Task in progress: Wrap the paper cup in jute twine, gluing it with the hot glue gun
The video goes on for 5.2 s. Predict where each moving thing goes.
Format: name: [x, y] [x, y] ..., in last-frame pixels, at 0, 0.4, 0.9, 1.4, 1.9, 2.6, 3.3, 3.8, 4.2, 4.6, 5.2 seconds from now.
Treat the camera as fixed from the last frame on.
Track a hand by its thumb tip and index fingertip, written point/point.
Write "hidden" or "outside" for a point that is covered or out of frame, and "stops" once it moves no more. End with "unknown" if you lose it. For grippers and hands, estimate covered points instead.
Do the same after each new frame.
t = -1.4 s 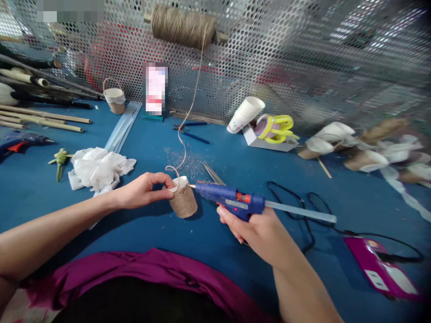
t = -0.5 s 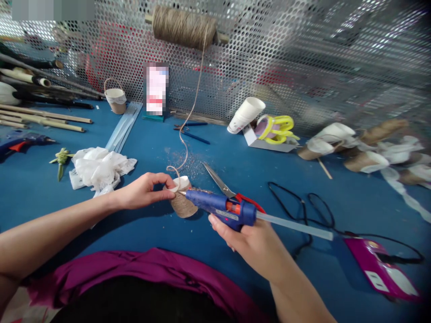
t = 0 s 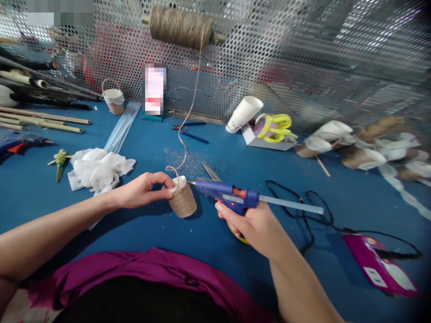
twine-wrapped paper cup: [182, 198] [182, 198] [183, 198] [181, 205] [182, 208] [183, 214] [182, 212] [178, 214] [180, 212] [181, 214] [188, 214]
blue hot glue gun: [230, 195] [233, 184] [243, 162] [241, 168] stops
strand of jute twine: [182, 148] [182, 148] [182, 148] [182, 146] [198, 140] [194, 141] [193, 141] [188, 143] [188, 142] [186, 143] [162, 138]
left hand: [172, 194]/[171, 195] [173, 195]/[172, 195] [173, 195]/[171, 196] [175, 199]/[173, 199] [175, 198]/[172, 198] [171, 200]/[167, 203] [174, 213]/[179, 196] [180, 208]/[175, 205] [179, 207]/[176, 203] [183, 203]/[178, 206] [187, 207]/[180, 210]
right hand: [217, 204]/[224, 218] [220, 193]/[218, 200] [238, 160]/[246, 174] [176, 173]/[178, 178] [196, 178]/[200, 183] [195, 182]/[200, 189] [193, 187]/[201, 192] [188, 191]/[196, 197] [189, 192]/[199, 197] [185, 194]/[195, 199] [168, 165]/[167, 158]

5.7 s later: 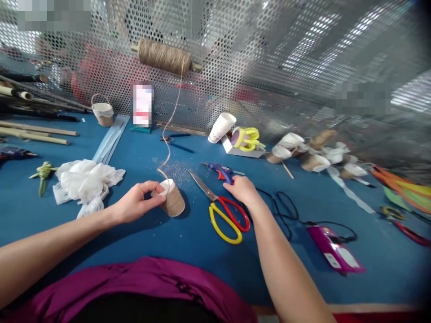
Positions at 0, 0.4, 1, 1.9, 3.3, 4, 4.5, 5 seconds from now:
blue hot glue gun: [222, 172] [236, 169] [210, 200] [205, 206] [212, 198] stops
right hand: [225, 172]/[224, 169] [220, 180]/[222, 177] [200, 207]/[205, 220] [197, 212]/[199, 216] [203, 205]/[209, 221] [203, 205]/[208, 221] [203, 208]/[206, 222] [203, 210]/[206, 224]

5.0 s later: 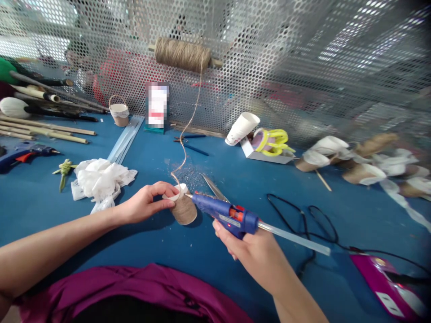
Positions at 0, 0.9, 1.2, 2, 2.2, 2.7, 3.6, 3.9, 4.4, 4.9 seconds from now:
blue hot glue gun: [228, 214] [222, 220] [230, 213] [232, 210] [231, 209] [231, 211] [226, 219] [223, 219] [230, 209] [229, 206]
right hand: [217, 222]/[220, 239] [212, 227]/[212, 232] [219, 223]/[220, 236] [219, 218]/[224, 235] [219, 217]/[225, 234] [219, 219]/[224, 234] [216, 228]/[214, 238] [214, 229]/[213, 240] [219, 216]/[222, 231] [218, 215]/[221, 228]

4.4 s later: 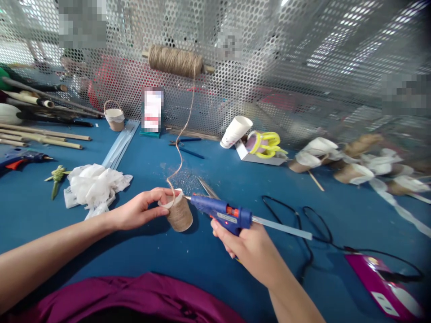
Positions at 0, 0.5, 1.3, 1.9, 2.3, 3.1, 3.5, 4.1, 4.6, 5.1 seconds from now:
twine-wrapped paper cup: [178, 212] [178, 210] [178, 211] [177, 213] [178, 213] [178, 233] [179, 236] [178, 243] [177, 246] [181, 242]
blue hot glue gun: [224, 213] [223, 209] [246, 189] [242, 188] stops
strand of jute twine: [180, 156] [180, 156] [180, 156] [180, 156] [172, 150] [196, 153] [198, 154] [196, 157] [199, 160] [201, 161]
left hand: [168, 209]/[163, 211] [168, 208]/[162, 211] [169, 209]/[163, 212] [169, 212]/[164, 214] [171, 212]/[165, 214] [170, 219]/[163, 222] [168, 224]/[161, 226] [164, 225]/[159, 228] [162, 227]/[159, 228] [163, 234]/[168, 226]
right hand: [213, 220]/[217, 234] [212, 218]/[216, 232] [231, 194]/[231, 196] [215, 176]/[217, 184] [174, 187]/[176, 189] [194, 201]/[197, 205] [196, 203]/[198, 207] [196, 207]/[200, 215] [195, 211]/[201, 219] [195, 213]/[205, 219]

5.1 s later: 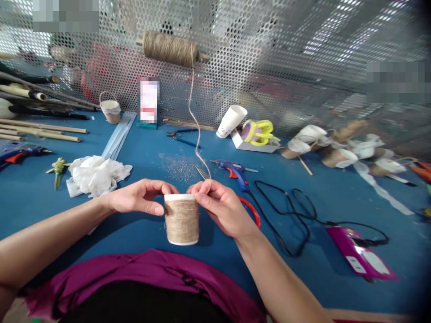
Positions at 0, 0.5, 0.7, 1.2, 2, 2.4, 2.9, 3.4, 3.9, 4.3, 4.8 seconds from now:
twine-wrapped paper cup: [182, 219] [175, 216] [176, 217] [175, 220] [179, 241] [179, 248] [180, 241] [179, 207] [176, 199] [176, 196] [174, 195]
spool of jute twine: [170, 48] [170, 48] [170, 48] [170, 48] [161, 42] [155, 35] [167, 46] stops
strand of jute twine: [199, 141] [194, 146] [194, 145] [192, 136] [173, 136] [171, 152] [170, 128] stops
purple cloth: [145, 269] [145, 269] [145, 269] [145, 269] [145, 269] [145, 269] [145, 269] [145, 269] [145, 269] [137, 274] [150, 263]
left hand: [166, 212]/[169, 207] [181, 210]/[172, 210] [178, 209]/[171, 209] [183, 208]/[172, 212] [182, 229]/[172, 225] [182, 236]/[170, 228] [182, 223]/[171, 218] [178, 201]/[169, 203] [172, 194]/[166, 199] [171, 191]/[165, 196] [170, 190]/[164, 193]
right hand: [194, 194]/[203, 199] [185, 197]/[191, 203] [185, 197]/[192, 202] [181, 202]/[188, 206] [179, 172]/[168, 174] [186, 212]/[180, 218] [203, 185]/[195, 177] [235, 166]/[229, 167] [202, 190]/[202, 194] [219, 296]/[206, 289] [210, 220]/[204, 220]

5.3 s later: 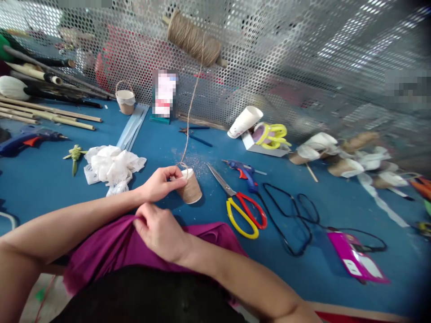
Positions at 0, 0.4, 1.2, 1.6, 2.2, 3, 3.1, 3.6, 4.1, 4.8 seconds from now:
twine-wrapped paper cup: [189, 187] [196, 175] [199, 180] [201, 181] [199, 180] [193, 180] stops
blue hot glue gun: [245, 171] [245, 171] [245, 171] [245, 171] [255, 166] [234, 188] [234, 188] [230, 191] [233, 190] [235, 189]
purple cloth: [145, 249] [151, 254] [136, 246] [162, 231] stops
left hand: [188, 180]/[180, 183] [196, 170]/[186, 172] [196, 172]/[187, 178] [197, 176]/[188, 180] [196, 177]/[188, 181] [189, 175]/[183, 178] stops
right hand: [134, 223]/[136, 222] [145, 207]/[146, 204] [137, 259]/[126, 257] [226, 231]/[223, 233] [251, 169]/[252, 167] [220, 194]/[221, 206] [220, 195]/[220, 205] [218, 199]/[217, 200] [219, 197]/[219, 202] [221, 197]/[223, 211]

